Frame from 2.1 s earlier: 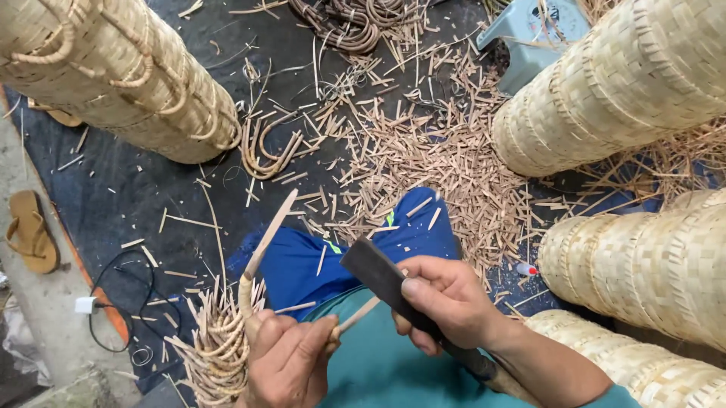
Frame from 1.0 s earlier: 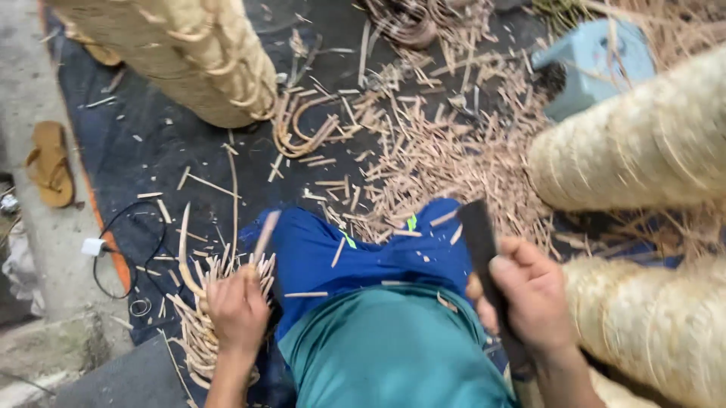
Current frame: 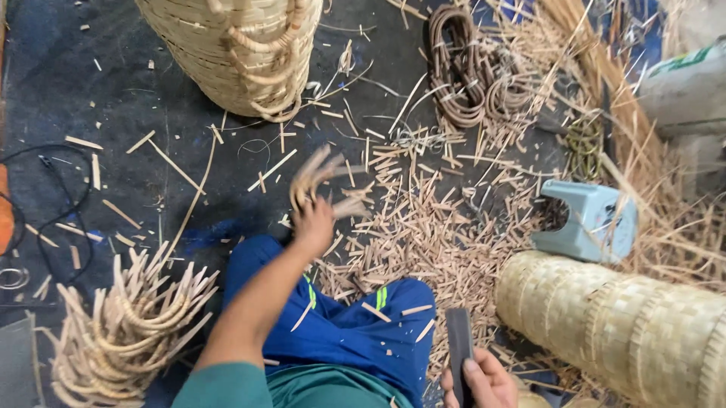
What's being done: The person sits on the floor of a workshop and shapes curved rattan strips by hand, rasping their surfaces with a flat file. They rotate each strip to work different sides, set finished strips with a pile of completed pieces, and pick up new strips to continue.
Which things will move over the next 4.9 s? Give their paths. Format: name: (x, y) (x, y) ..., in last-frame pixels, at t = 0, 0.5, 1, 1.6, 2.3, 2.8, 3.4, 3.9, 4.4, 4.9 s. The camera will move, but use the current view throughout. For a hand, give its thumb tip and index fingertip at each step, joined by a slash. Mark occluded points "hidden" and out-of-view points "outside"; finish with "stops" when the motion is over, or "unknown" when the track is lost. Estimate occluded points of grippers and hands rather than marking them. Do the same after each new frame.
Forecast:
flat dark blade with wooden handle: (461, 363) (457, 369) (450, 364) outside outside outside outside outside outside outside
curved rattan strip: hidden hidden hidden (313, 248) outside outside outside outside outside outside
small bunch of curved rattan strips: (313, 197) (321, 227) (328, 219) (356, 237) stops
left hand: (327, 222)/(326, 206) (311, 220)/(292, 210) (323, 220)/(301, 209) (322, 252)/(319, 227) outside outside outside outside outside outside
right hand: (469, 365)/(458, 354) (467, 360)/(455, 346) (459, 363)/(449, 350) (474, 381)/(458, 365) outside outside outside outside outside outside

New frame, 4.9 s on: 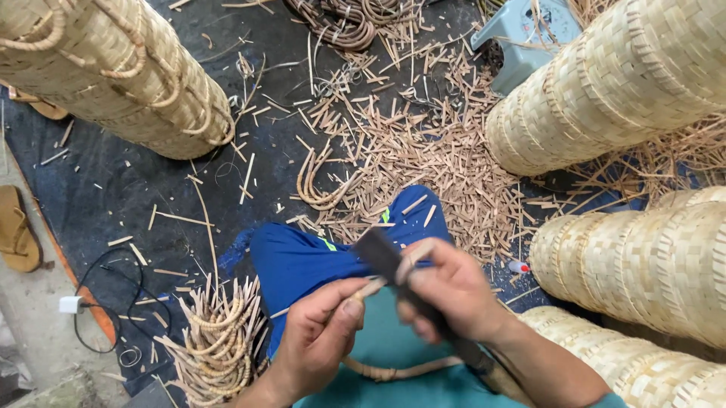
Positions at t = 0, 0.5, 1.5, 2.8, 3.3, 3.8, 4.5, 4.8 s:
flat dark blade with wooden handle: (429, 308) (481, 286) (431, 304) (428, 300) (503, 285) (448, 281) (428, 301) (437, 298)
curved rattan strip: (340, 354) (335, 357) (346, 352) (336, 354) (316, 317) (323, 271) (308, 290) (298, 306)
left hand: (355, 304)/(373, 291) (360, 313)/(375, 299) (364, 307)/(382, 289) (343, 314)/(358, 297) (314, 273)/(330, 255) (355, 280)/(328, 238) (373, 285)/(371, 273) (366, 304)/(365, 287)
right hand: (416, 274)/(404, 264) (476, 240)/(454, 239) (420, 272)/(403, 274) (417, 264)/(402, 258) (507, 252)/(486, 241) (443, 242)/(422, 244) (418, 269)/(400, 262) (423, 269)/(408, 265)

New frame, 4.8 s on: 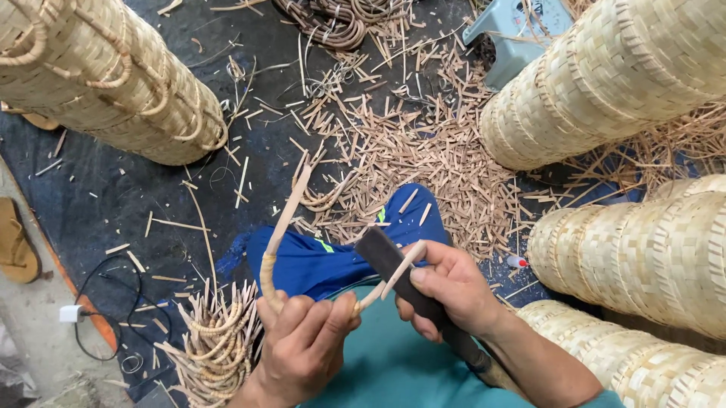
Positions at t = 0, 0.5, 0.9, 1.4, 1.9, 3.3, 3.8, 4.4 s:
flat dark blade with wooden handle: (429, 304) (405, 324) (414, 319) (421, 314) (475, 297) (407, 316) stops
curved rattan strip: (286, 317) (286, 304) (290, 302) (276, 326) (251, 343) (269, 324) (267, 339) (254, 344)
left hand: (356, 313)/(354, 296) (342, 293)/(349, 277) (356, 301)/(359, 288) (348, 323)/(345, 302) (335, 337)/(333, 315) (339, 316)/(335, 298) (341, 332)/(335, 310) (326, 331)/(318, 314)
right hand: (414, 275)/(399, 270) (390, 297)/(372, 280) (403, 288)/(383, 280) (411, 283)/(398, 281) (463, 248)/(456, 249) (393, 286)/(376, 278) (399, 285)/(384, 280) (397, 284)/(384, 272)

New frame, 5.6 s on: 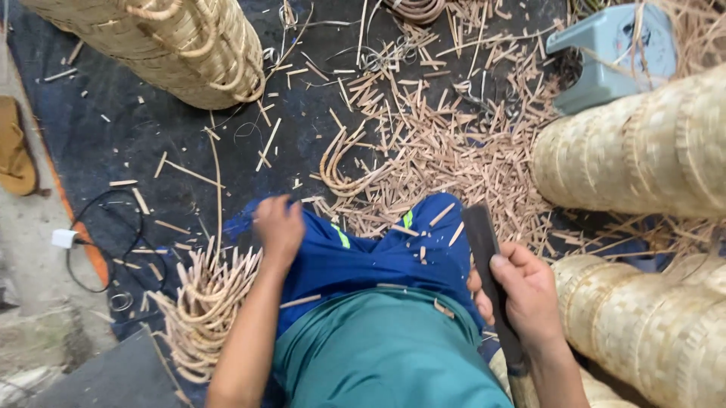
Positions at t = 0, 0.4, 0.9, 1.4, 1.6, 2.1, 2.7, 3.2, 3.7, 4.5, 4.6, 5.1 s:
flat dark blade with wooden handle: (497, 297) (502, 274) (447, 267) (459, 308) (440, 327) (428, 334) (472, 325) (429, 344) (433, 344) (467, 329) (433, 352) (426, 346)
curved rattan strip: hidden (325, 189) (341, 263) (346, 334) (356, 336) (351, 349) (348, 370) (353, 361) (347, 375) (343, 359) (351, 371) (346, 374)
left hand: (297, 205)/(288, 199) (326, 181)/(311, 175) (345, 232)/(354, 212) (369, 282)/(389, 273) (376, 281)/(395, 273) (371, 292)/(385, 294) (365, 321)/(386, 308) (382, 298)/(392, 309) (370, 310)/(376, 325) (364, 300)/(380, 300) (371, 305)/(382, 308) (363, 313)/(372, 327)
right hand: (497, 257)/(484, 257) (507, 255)/(493, 253) (436, 224)/(417, 206) (456, 267)/(434, 246) (430, 288)/(413, 268) (422, 302)/(402, 273) (464, 281)/(450, 273) (421, 318)/(408, 294) (425, 316)/(407, 292) (460, 296)/(451, 263) (426, 317)/(412, 286) (423, 317)/(403, 299)

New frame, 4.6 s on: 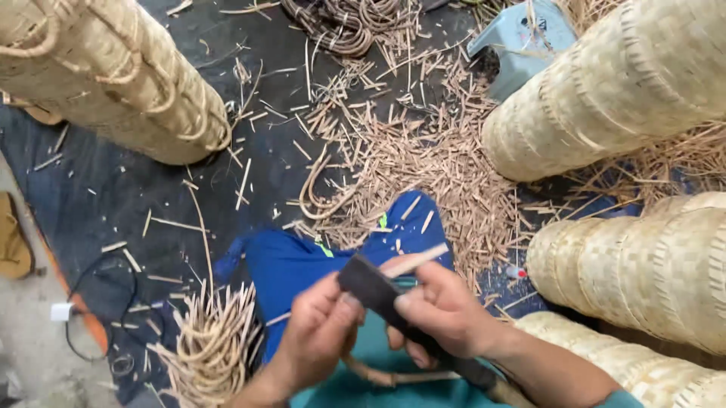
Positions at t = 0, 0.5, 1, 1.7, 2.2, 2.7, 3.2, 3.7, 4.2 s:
flat dark blade with wooden handle: (417, 326) (410, 322) (426, 312) (418, 310) (434, 302) (499, 289) (450, 285) (425, 314) (433, 308)
curved rattan strip: (345, 356) (341, 358) (335, 357) (334, 365) (333, 367) (314, 331) (334, 281) (319, 289) (296, 314)
left hand: (354, 293)/(366, 295) (348, 300)/(359, 314) (336, 295)/(352, 284) (339, 309)/(359, 297) (339, 320)/(357, 306) (308, 279)/(325, 266) (333, 268)/(306, 236) (378, 290)/(385, 280) (366, 321)/(363, 297)
right hand: (404, 295)/(391, 272) (402, 294)/(384, 285) (416, 285)/(403, 256) (412, 281)/(399, 268) (428, 272)/(410, 278) (503, 252)/(477, 238) (445, 252)/(423, 250) (411, 282)/(392, 267) (426, 276)/(411, 272)

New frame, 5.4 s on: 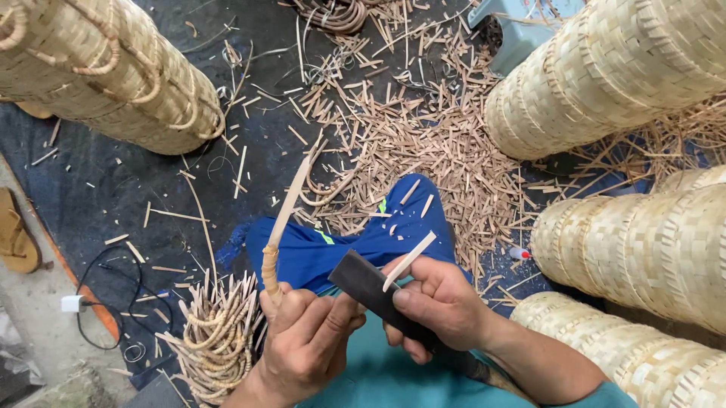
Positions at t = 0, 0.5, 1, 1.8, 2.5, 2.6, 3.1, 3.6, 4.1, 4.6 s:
flat dark blade with wooden handle: (408, 320) (420, 313) (476, 296) (430, 301) (456, 252) (457, 254) (449, 226) (405, 240) (403, 294) (395, 295)
curved rattan strip: (284, 315) (276, 325) (253, 343) (272, 329) (199, 325) hidden hidden hidden hidden hidden
curved rattan strip: hidden hidden hidden hidden (294, 192) (294, 192) (300, 203) (293, 263) (322, 318) (304, 350)
left hand: (355, 311)/(356, 289) (351, 325)/(349, 299) (339, 343)/(330, 324) (347, 319)/(342, 300) (241, 278)/(217, 270) (269, 237)/(252, 228) (307, 206)/(294, 192) (310, 233)/(322, 214) (339, 261)/(354, 261) (325, 286)/(346, 277)
right hand: (402, 294)/(380, 282) (412, 283)/(396, 275) (449, 254)/(433, 255) (420, 269)/(404, 267) (448, 218)/(438, 210) (449, 217)/(440, 212) (449, 208)/(442, 205) (395, 204)/(379, 195) (389, 253)/(378, 241) (380, 269)/(364, 254)

